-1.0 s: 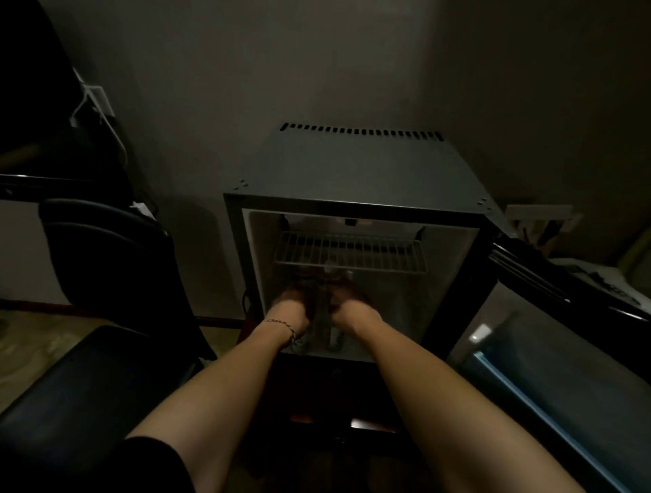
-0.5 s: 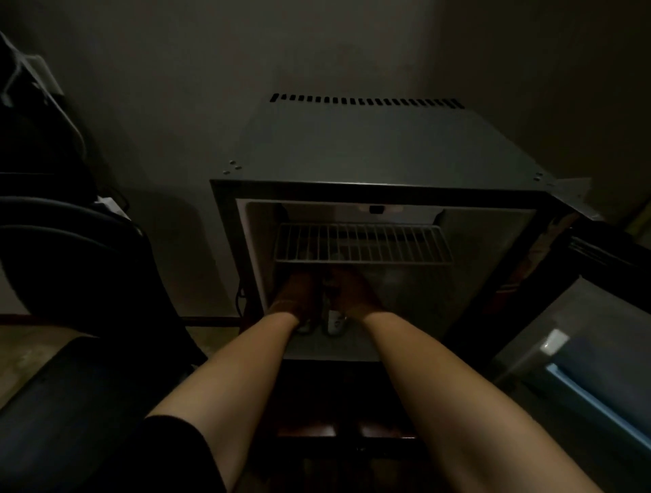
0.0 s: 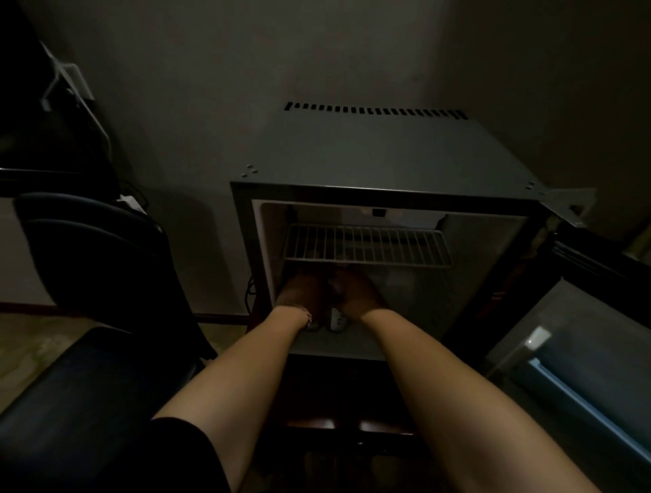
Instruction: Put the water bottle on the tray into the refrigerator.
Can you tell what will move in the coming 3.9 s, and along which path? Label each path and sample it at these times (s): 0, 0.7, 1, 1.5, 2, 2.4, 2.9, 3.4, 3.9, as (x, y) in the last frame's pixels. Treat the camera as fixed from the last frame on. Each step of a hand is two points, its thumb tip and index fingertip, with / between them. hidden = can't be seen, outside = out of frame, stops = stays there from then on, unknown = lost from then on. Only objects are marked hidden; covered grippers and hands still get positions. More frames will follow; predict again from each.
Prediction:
mini fridge door: (585, 366) (585, 366) (585, 366) (531, 357) (480, 367) (381, 372) (387, 310) (406, 274) (400, 268)
clear water bottle with white cap: (338, 303) (345, 318) (345, 318) (345, 318) (345, 318) hidden hidden hidden hidden
left hand: (333, 290)/(328, 274) (388, 381)/(360, 355) outside/(401, 482) outside outside outside outside/(208, 488) (242, 374)/(222, 349) (235, 349)/(216, 341)
right hand: (322, 289)/(322, 273) (413, 379)/(415, 340) outside/(640, 453) outside unknown

